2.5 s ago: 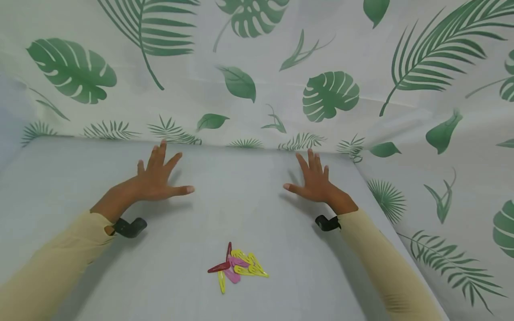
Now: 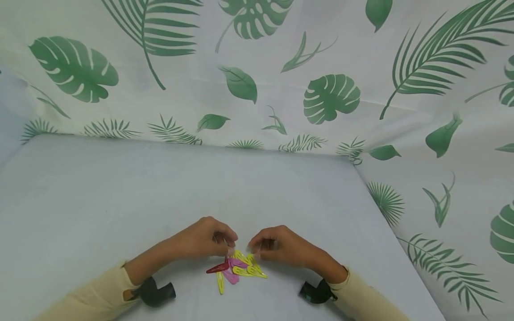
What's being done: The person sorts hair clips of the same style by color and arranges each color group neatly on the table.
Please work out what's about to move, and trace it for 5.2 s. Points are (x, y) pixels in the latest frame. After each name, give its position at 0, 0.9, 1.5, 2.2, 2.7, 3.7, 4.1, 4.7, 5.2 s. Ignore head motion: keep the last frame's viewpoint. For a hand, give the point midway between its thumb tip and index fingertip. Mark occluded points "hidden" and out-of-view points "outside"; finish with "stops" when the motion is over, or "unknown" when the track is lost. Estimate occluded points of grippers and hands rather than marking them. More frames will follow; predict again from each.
yellow hair clip: (238, 254) (236, 254) (236, 262) (226, 226) (225, 208) (228, 190) (225, 188) stops
yellow hair clip: (254, 262) (252, 259) (253, 257) (256, 248) (248, 236) (244, 196) (236, 187) stops
left hand: (242, 247) (243, 253) (244, 254) (240, 220) (239, 202) (238, 182) (234, 179) (237, 187) (237, 187)
right hand: (262, 251) (258, 259) (258, 257) (260, 244) (254, 231) (253, 191) (246, 182) stops

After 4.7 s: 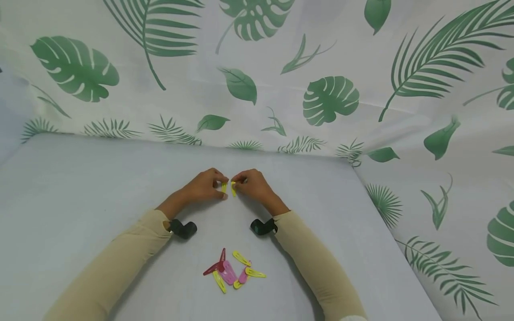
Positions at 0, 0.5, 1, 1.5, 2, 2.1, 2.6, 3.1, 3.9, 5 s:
yellow hair clip: (242, 258) (242, 258) (242, 258) (242, 258) (242, 258) (242, 258) (237, 255) (239, 253) (240, 242) (245, 200)
right hand: (243, 183) (245, 182) (248, 192) (251, 216) (245, 236) (243, 238) (241, 254) (244, 256) (246, 238) (254, 194)

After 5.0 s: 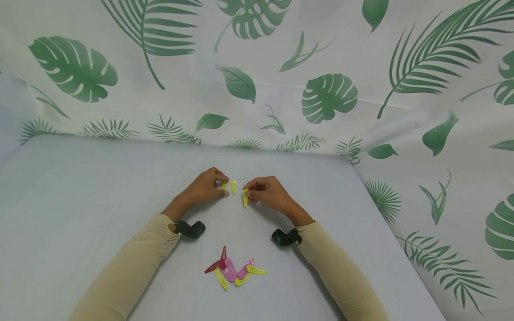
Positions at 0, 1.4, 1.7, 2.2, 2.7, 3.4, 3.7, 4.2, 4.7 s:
yellow hair clip: (245, 198) (240, 187) stops
right hand: (254, 192) (249, 182) (249, 181) (249, 178) (256, 188) (262, 219) (262, 232) (260, 252) (258, 264)

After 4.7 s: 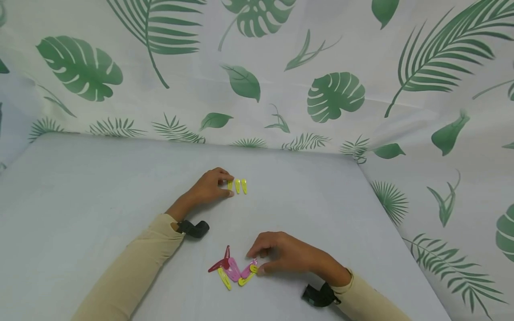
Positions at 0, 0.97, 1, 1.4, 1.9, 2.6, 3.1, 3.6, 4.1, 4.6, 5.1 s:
yellow hair clip: (256, 269) (257, 244) (257, 244) (259, 229) (258, 210) (259, 191) (253, 186) stops
right hand: (262, 264) (263, 243) (263, 243) (265, 225) (266, 205) (268, 186) (261, 181) (261, 182) (260, 179) (261, 184) (254, 203)

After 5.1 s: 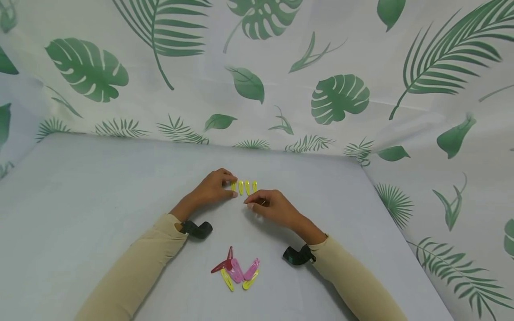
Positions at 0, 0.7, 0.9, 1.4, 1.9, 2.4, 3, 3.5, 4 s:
yellow hair clip: (227, 280) (227, 280) (227, 280) (226, 278) (222, 270) (227, 266) (228, 257) (231, 249) (242, 233)
pink hair clip: (234, 275) (234, 275) (234, 275) hidden hidden hidden (230, 263) stops
right hand: (257, 204) (240, 245) (236, 260) (230, 272) (233, 265) (240, 260) (240, 254) (241, 251) (247, 235)

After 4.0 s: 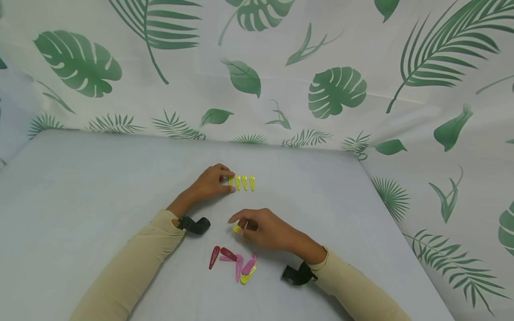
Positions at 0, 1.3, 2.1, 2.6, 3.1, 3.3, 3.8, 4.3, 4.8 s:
yellow hair clip: (239, 228) (262, 195) (261, 185) stops
right hand: (244, 231) (270, 190) (270, 180) (268, 179) (271, 177) (272, 180) (265, 208) (260, 249) (255, 274)

